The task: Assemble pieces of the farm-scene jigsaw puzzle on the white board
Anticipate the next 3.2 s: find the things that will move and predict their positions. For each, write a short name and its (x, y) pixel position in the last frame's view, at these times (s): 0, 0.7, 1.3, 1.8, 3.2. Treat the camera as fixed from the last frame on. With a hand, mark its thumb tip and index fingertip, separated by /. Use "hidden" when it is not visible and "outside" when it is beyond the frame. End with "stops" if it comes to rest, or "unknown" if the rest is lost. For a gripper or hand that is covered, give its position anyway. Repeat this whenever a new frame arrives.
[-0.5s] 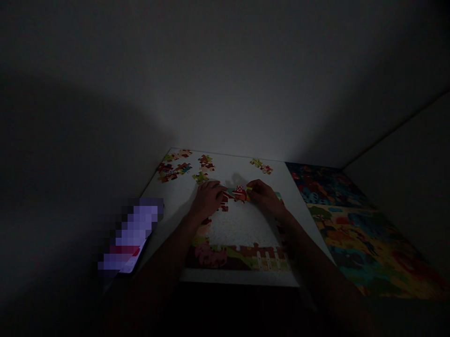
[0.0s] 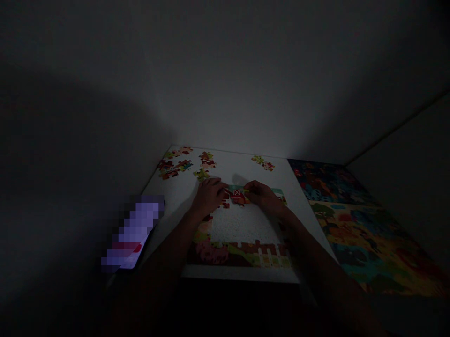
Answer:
left hand: (222, 190)/(227, 187) (222, 190)/(227, 187) (222, 191)/(227, 186) (226, 195)/(228, 183) (227, 198)/(229, 187)
right hand: (244, 194)/(245, 191) (241, 197)/(241, 194) (240, 198)/(239, 196) (240, 198)/(238, 197) (240, 202)/(236, 201)

